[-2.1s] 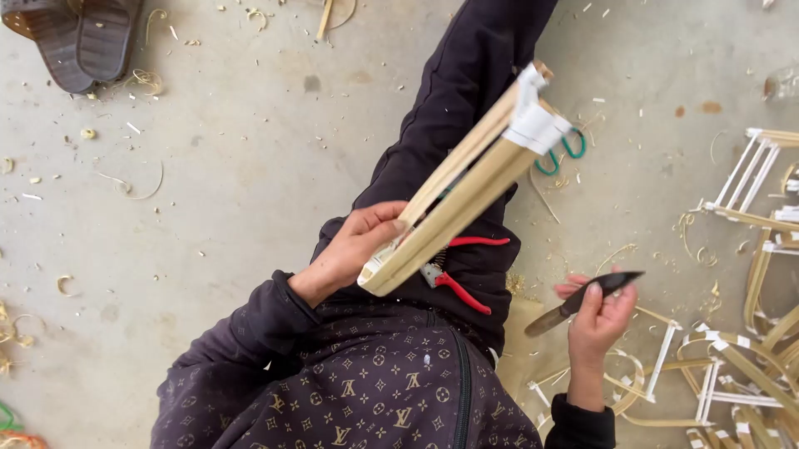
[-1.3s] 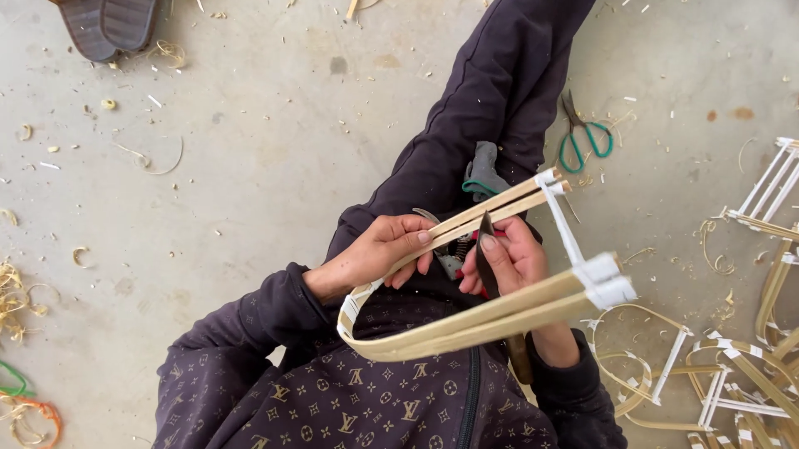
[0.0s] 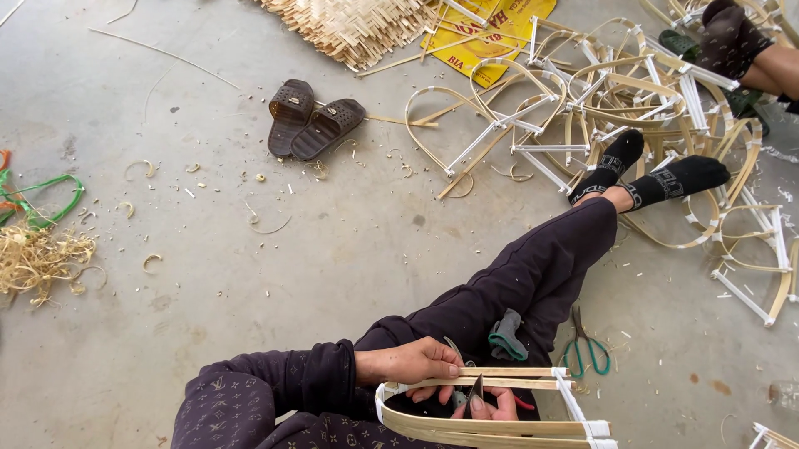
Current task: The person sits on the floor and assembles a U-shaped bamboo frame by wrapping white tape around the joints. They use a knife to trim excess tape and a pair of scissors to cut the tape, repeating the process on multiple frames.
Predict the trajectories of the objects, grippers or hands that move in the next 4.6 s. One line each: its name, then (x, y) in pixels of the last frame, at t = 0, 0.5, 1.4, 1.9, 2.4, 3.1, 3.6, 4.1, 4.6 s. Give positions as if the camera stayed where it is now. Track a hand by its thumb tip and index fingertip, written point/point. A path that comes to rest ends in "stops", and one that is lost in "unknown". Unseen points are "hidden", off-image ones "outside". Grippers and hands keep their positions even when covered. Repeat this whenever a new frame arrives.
U-shaped bamboo frames with white tape (held pair): (493, 409) (491, 411) (489, 419) outside outside outside outside outside outside
knife with wooden handle: (474, 405) (470, 410) (458, 427) (442, 428) (458, 430) (466, 431) (465, 435) (472, 446) (474, 446)
left hand: (455, 369)/(462, 381) (453, 372)/(458, 384) (458, 368)/(460, 384) (433, 375)/(439, 391) (434, 370)/(440, 383) (414, 368)/(419, 382) (420, 374)/(423, 393) (410, 374)/(415, 390) (397, 373)/(400, 387)
right hand: (475, 395)/(476, 383) (473, 400)/(472, 386) (461, 396)/(468, 376) (444, 405)/(439, 387) (464, 404)/(466, 387) (469, 406)/(472, 386) (464, 410)/(461, 401) (473, 414)/(469, 411) (481, 411)/(481, 404)

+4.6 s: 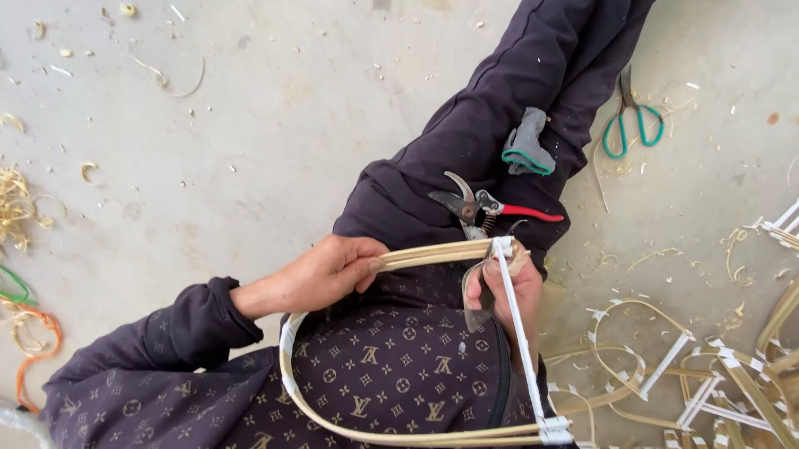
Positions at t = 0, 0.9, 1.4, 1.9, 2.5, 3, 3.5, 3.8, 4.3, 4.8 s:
U-shaped bamboo frames with white tape (held pair): (418, 343) (425, 325) (401, 343) (394, 345) (405, 345) (372, 355) (448, 273) (482, 218) (428, 63) (514, 120)
knife with wooden handle: (486, 293) (465, 282) (454, 289) (476, 292) (456, 283) (464, 301) (500, 260) (517, 195) (615, 110) (568, 208)
left hand: (379, 257)/(389, 267) (407, 247)/(414, 263) (394, 256)/(406, 269) (387, 252)/(396, 265) (396, 255)/(409, 262) (369, 262)/(378, 272) (406, 216)/(422, 228) (430, 175)/(447, 179) (467, 144)/(487, 159) (467, 117)/(487, 106)
right hand: (489, 258)/(489, 248) (460, 261)/(462, 244) (451, 275)/(447, 270) (473, 268)/(474, 251) (452, 274)/(453, 270) (456, 275)/(451, 265) (474, 238)/(500, 213) (505, 185)/(523, 136) (596, 102)/(630, 52) (547, 163)/(609, 88)

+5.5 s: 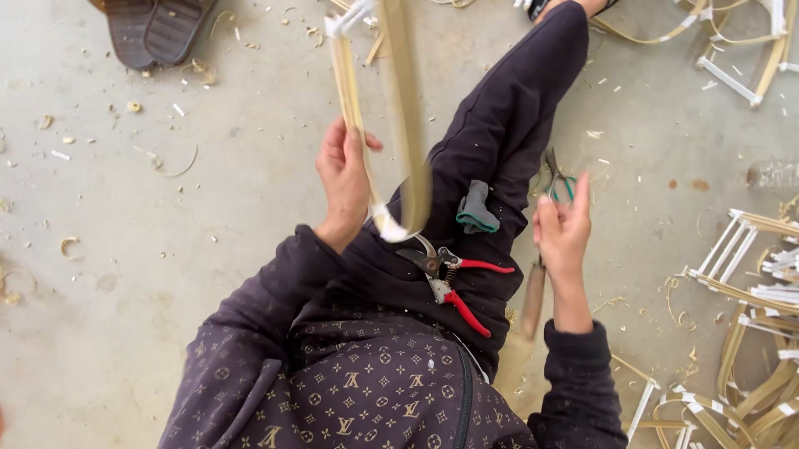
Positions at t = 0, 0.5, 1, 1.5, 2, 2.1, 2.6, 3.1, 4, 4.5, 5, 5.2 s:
U-shaped bamboo frames with white tape (held pair): (378, 106) (444, 124) (481, 248) (482, 205) (519, 287) (509, 284) (548, 309) (548, 352) (529, 312) (548, 355) (557, 332) (513, 330)
knife with wooden handle: (539, 268) (485, 268) (524, 272) (462, 333) (420, 314) (415, 312) (433, 322) (423, 323) (449, 310) (421, 332) (428, 332) (461, 322)
left hand: (360, 135)/(371, 122) (434, 197)/(429, 185) (392, 244)/(410, 245) (414, 238)/(435, 230) (419, 249)/(436, 256) (415, 253)/(431, 263) (424, 247)/(436, 256) (420, 254)/(438, 261) (398, 256)/(413, 265) (407, 265)/(423, 273) (415, 262)/(431, 273) (395, 268)/(410, 278)
right hand: (542, 201)/(575, 171) (493, 200)/(464, 194) (530, 213)/(498, 191) (441, 293)/(431, 264) (419, 306)/(428, 263) (420, 302)/(424, 261) (426, 299)/(428, 258) (421, 310)/(426, 273) (456, 289)/(458, 259) (419, 317)/(426, 278) (422, 312)/(427, 276) (465, 292)/(454, 282)

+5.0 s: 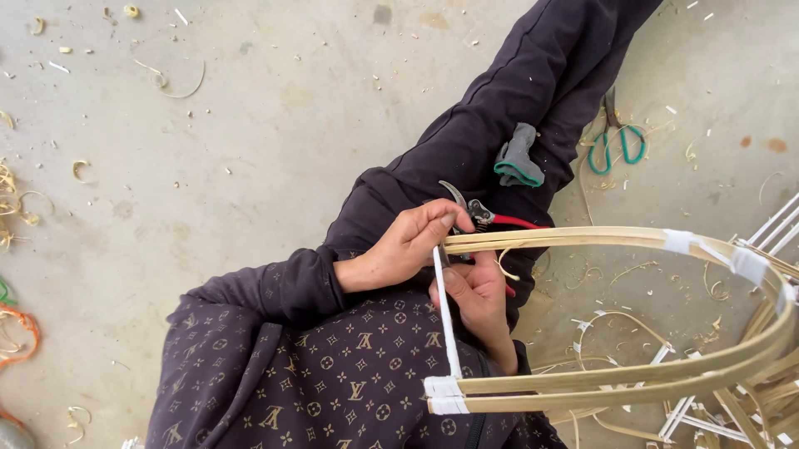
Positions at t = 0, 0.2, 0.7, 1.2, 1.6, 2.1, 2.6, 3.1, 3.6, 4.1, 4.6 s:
U-shaped bamboo frames with white tape (held pair): (605, 318) (552, 305) (536, 303) (537, 285) (547, 323) (491, 320) (534, 336) (514, 338) (493, 341) (463, 335) (471, 339)
knife with wooden handle: (454, 293) (491, 284) (497, 287) (494, 283) (459, 289) (495, 288) (458, 290) (467, 285) stops
left hand: (449, 217)/(466, 231) (425, 220)/(441, 233) (414, 219)/(428, 231) (439, 227)/(458, 229) (446, 234)/(471, 236) (400, 238)/(424, 240) (432, 237)/(452, 247) (417, 236)/(435, 245) (399, 243)/(419, 252) (393, 245)/(412, 251) (436, 241)/(426, 248)
right hand: (451, 272)/(459, 232) (500, 254)/(488, 240) (489, 251)/(482, 235) (499, 245)/(500, 227) (457, 266)/(457, 240) (490, 252)/(485, 236) (455, 268)/(449, 247) (470, 261)/(475, 235) (466, 266)/(459, 252) (475, 262)/(475, 248) (466, 265)/(479, 246)

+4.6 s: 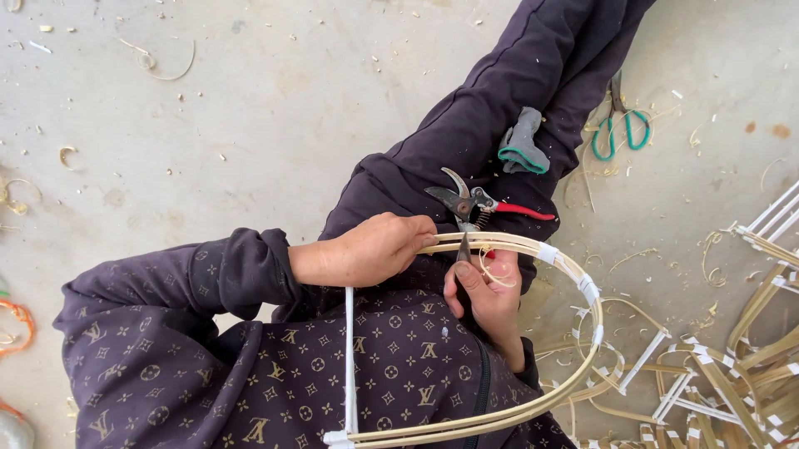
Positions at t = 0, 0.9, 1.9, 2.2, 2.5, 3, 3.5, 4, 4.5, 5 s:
U-shaped bamboo frames with white tape (held pair): (468, 339) (432, 355) (417, 352) (411, 358) (412, 357) (419, 340) (399, 361) (416, 338) (456, 236) (451, 149)
knife with wooden handle: (464, 287) (456, 297) (457, 294) (454, 301) (456, 302) (458, 282) (439, 303) (449, 280) (494, 272) (499, 222)
left hand: (435, 237)/(424, 243) (386, 254)/(379, 272) (374, 255)/(367, 275) (365, 260)/(363, 274) (368, 265)/(370, 269) (433, 244)/(458, 240) (408, 268)/(435, 263) (417, 248)/(437, 248) (453, 202)/(473, 198) (471, 185)/(497, 183)
right hand: (464, 261)/(478, 242) (462, 269)/(454, 266) (456, 273)/(447, 273) (459, 277)/(453, 266) (463, 276)/(451, 277) (460, 255)/(457, 240) (439, 275)/(425, 272) (448, 255)/(438, 244) (460, 236)/(494, 182) (501, 189)/(510, 155)

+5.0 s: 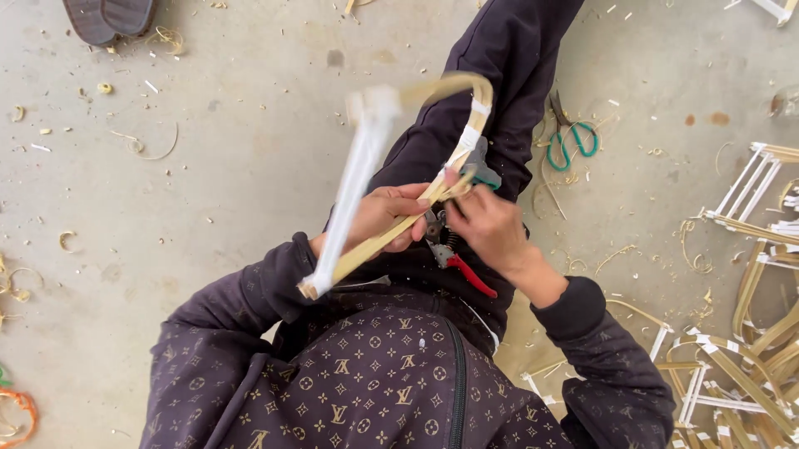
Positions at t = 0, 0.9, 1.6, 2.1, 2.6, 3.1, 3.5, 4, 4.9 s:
U-shaped bamboo frames with white tape (held pair): (399, 175) (503, 132) (511, 161) (516, 197) (507, 198) (510, 207) (513, 217) (458, 172) hidden
knife with wooden handle: (454, 231) (517, 233) (486, 254) (481, 283) (481, 280) (476, 288) (470, 292) (462, 273) (439, 298)
left hand: (423, 203)/(446, 197) (413, 187)/(445, 215) (443, 207)/(463, 196) (425, 199)/(444, 190) (425, 206)/(442, 199) (425, 203)/(441, 196) (425, 206)/(441, 200) (397, 185)/(410, 183) (484, 98)/(494, 75)
right hand: (452, 202)/(450, 171) (519, 165)/(486, 146) (495, 187)/(454, 168) (458, 219)/(455, 178) (459, 213)/(445, 194) (451, 218)/(442, 189) (447, 221)/(439, 195) (458, 207)/(456, 170) (609, 267)/(627, 255)

